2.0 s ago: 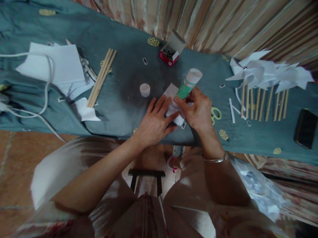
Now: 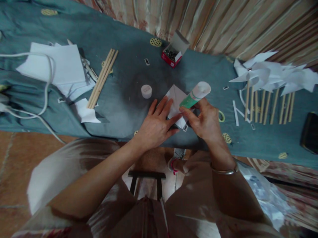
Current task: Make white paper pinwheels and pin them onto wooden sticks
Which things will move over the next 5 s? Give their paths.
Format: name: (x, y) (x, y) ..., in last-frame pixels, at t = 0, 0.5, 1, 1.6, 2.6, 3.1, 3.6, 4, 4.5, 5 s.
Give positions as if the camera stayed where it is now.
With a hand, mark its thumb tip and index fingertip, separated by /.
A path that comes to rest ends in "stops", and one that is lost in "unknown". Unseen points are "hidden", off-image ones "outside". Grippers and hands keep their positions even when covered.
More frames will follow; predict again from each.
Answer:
green and white glue stick: (194, 97) (196, 94) (195, 91) (190, 89) (189, 95) (193, 95) (193, 90) (209, 82) (220, 84) (211, 88)
white glue stick cap: (146, 91) (146, 91) (146, 91) (146, 91) (146, 91) (146, 91) (146, 91) (146, 91) (148, 91) (167, 90)
left hand: (178, 131)/(181, 115) (179, 131)/(181, 116) (179, 132)/(181, 116) (179, 132)/(180, 116) (178, 131)/(181, 116) (178, 132)/(181, 117) (178, 131)/(181, 118) (178, 132)/(181, 118) (151, 96)/(154, 84) (171, 95)/(164, 86)
right hand: (181, 108)/(186, 108) (181, 105)/(188, 105) (181, 103)/(186, 103) (177, 100)/(184, 102) (178, 106)/(183, 106) (179, 108)/(185, 108) (181, 101)/(186, 102) (194, 87)/(193, 94) (213, 82)/(207, 90) (207, 87)/(201, 91)

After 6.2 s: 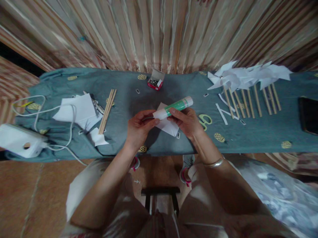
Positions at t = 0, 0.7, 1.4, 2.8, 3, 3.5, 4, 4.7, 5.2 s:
green and white glue stick: (177, 106) (158, 111) (140, 109) stops
white glue stick cap: (158, 115) (143, 121) (128, 117) stops
left hand: (162, 120)/(156, 113) (154, 121)/(150, 115) (166, 135)/(168, 128) (168, 132)/(169, 128) (167, 131)/(169, 129) stops
right hand: (170, 109)/(171, 110) (151, 115)/(154, 117) (181, 127)/(174, 125) (172, 129)/(171, 129) (171, 127)/(171, 128) (171, 127)/(172, 128) (173, 126)/(168, 125) (173, 127)/(164, 123) (174, 127)/(167, 122)

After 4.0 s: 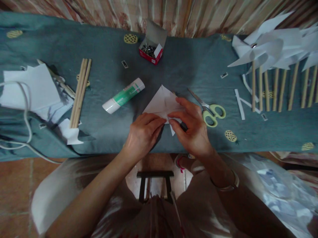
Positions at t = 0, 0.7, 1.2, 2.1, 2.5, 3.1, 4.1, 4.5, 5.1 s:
left hand: (164, 124)/(166, 122) (163, 125)/(166, 122) (163, 126)/(165, 122) (160, 123)/(163, 121) (154, 120)/(161, 113) (158, 118)/(158, 114) (165, 128)/(165, 129) (164, 135)/(168, 134) (166, 136)/(171, 131)
right hand: (173, 120)/(167, 118) (172, 121)/(161, 116) (174, 122)/(164, 114) (185, 113)/(181, 97) (181, 115)/(181, 100) (183, 113)/(180, 100) (187, 124)/(177, 117) (176, 126)/(173, 126) (172, 121)/(170, 124)

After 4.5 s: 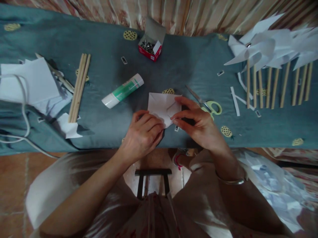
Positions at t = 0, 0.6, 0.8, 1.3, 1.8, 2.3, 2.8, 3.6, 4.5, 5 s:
slit white paper square: (164, 110) (164, 111) (163, 111) (163, 111) (163, 111) (163, 111) (164, 111) (164, 111) (167, 113) (169, 117)
left hand: (162, 129)/(166, 129) (164, 131)/(169, 126) (164, 130)/(168, 125) (164, 130)/(168, 125) (165, 130)/(168, 126) (164, 131)/(168, 126) (165, 129)/(167, 127) (154, 119)/(158, 117) (165, 128)/(163, 128) (166, 133)/(164, 132)
right hand: (173, 121)/(170, 121) (169, 116)/(168, 119) (169, 115)/(168, 119) (169, 116)/(168, 119) (169, 116)/(168, 119) (168, 120)/(160, 119) (168, 123)/(157, 118) (185, 113)/(175, 110) (185, 128)/(177, 120) (181, 135)/(180, 127)

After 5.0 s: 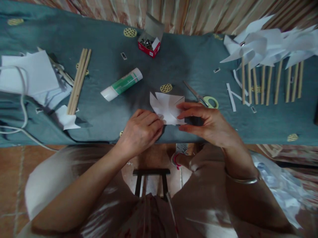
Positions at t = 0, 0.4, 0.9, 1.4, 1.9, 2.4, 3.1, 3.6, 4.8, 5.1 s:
left hand: (163, 126)/(162, 126) (164, 128)/(162, 128) (167, 132)/(170, 127) (167, 132)/(170, 128) (167, 132)/(169, 129) (168, 133)/(170, 129) (169, 131)/(172, 126) stops
right hand: (179, 128)/(178, 120) (179, 123)/(176, 123) (174, 119)/(170, 121) (171, 117)/(171, 120) (171, 116)/(171, 119) (169, 117)/(170, 116) (170, 117)/(171, 117) (170, 116)/(170, 117) (173, 119)/(163, 119) (172, 122)/(162, 117)

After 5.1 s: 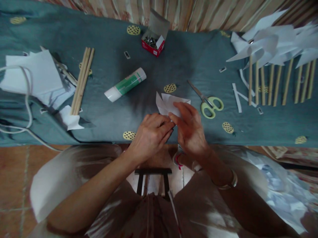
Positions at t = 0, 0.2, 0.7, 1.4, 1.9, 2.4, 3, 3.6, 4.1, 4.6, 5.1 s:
slit white paper square: (170, 111) (170, 109) (175, 110) (175, 106) (173, 107) (172, 108) (174, 113) stops
left hand: (172, 129)/(174, 125) (172, 128)/(174, 125) (171, 124)/(173, 122) (172, 122)/(174, 116) (177, 127)/(176, 121) (173, 123)/(170, 124) (171, 130)/(172, 126) stops
right hand: (176, 123)/(165, 118) (174, 123)/(164, 116) (191, 115)/(179, 106) (195, 112)/(184, 99) (198, 112)/(189, 100) (193, 123)/(183, 114) (182, 120)/(180, 122) (178, 117)/(177, 122) (179, 117)/(178, 121) (178, 118)/(174, 117) (177, 123)/(166, 119)

